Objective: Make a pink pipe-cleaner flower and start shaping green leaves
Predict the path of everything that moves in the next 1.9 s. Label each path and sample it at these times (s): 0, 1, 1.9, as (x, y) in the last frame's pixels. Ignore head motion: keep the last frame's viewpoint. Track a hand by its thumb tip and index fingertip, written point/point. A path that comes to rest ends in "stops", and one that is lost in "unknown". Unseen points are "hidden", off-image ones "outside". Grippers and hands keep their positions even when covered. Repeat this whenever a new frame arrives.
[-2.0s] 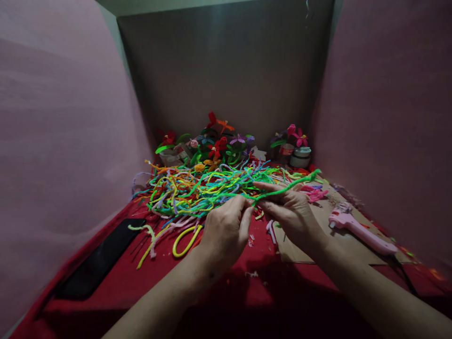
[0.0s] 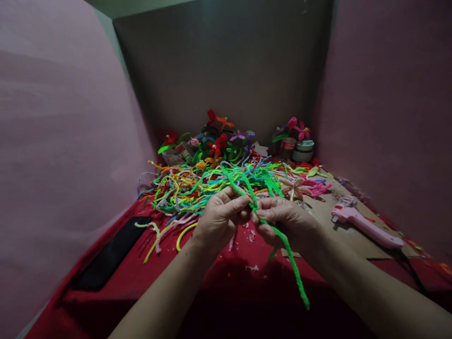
green pipe cleaners twisted together: (255, 207) (248, 204) (243, 197)
left hand: (250, 198)/(247, 200) (249, 201)/(248, 208) (243, 188)/(242, 200)
right hand: (258, 217)/(256, 218) (252, 211)/(253, 216) (244, 196)/(250, 194)

